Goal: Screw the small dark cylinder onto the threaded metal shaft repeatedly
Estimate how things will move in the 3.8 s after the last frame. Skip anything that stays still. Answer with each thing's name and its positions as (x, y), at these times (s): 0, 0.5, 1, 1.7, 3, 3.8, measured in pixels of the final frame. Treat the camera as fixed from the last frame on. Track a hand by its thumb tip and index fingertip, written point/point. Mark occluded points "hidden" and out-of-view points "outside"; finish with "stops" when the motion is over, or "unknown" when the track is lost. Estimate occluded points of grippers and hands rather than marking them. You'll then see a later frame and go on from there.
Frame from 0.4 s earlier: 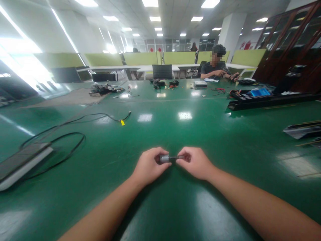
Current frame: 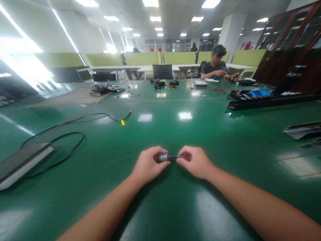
metal cylinder with dark threaded shaft: (167, 157) (166, 157) (166, 156) (158, 144) outside outside
left hand: (167, 162)/(167, 155) (167, 161)/(166, 154) (166, 161)/(166, 154) (159, 146)/(161, 144) (126, 213)/(122, 197) unknown
right hand: (179, 160)/(179, 159) (180, 160)/(179, 158) (180, 159)/(179, 158) (192, 139)/(191, 152) (173, 177)/(173, 178) (175, 181)/(169, 181)

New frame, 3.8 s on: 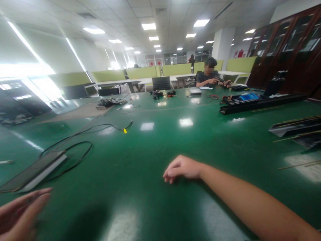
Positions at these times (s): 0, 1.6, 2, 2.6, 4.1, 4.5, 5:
metal cylinder with dark threaded shaft: (19, 226) (19, 226) hidden hidden (167, 164) stops
right hand: (167, 176)/(164, 178) (169, 178)/(163, 177) (169, 179)/(163, 177) (169, 170)/(167, 169) (172, 165)/(170, 163) stops

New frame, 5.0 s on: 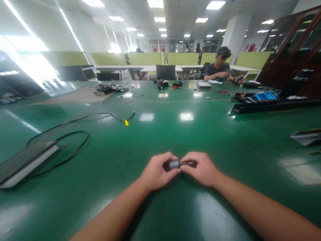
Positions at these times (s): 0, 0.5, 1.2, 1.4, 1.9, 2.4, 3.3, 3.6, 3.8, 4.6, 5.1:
metal cylinder with dark threaded shaft: (177, 164) (177, 164) (176, 163) (175, 163) (175, 164) (174, 163) (172, 161) (172, 160) stops
left hand: (179, 170)/(177, 163) (178, 171)/(177, 163) (178, 169)/(176, 162) (178, 169)/(176, 162) (176, 169)/(175, 161) (176, 168)/(175, 161) (174, 166)/(173, 158) (174, 165)/(173, 158) (174, 165)/(173, 158) (173, 164)/(171, 156) (173, 164)/(171, 156)
right hand: (181, 168)/(180, 166) (182, 168)/(179, 166) (182, 167)/(180, 165) (181, 167)/(180, 165) (181, 166)/(180, 164) (182, 165)/(182, 164) (183, 163)/(183, 162) (183, 162)/(183, 161) (183, 161)/(184, 161) stops

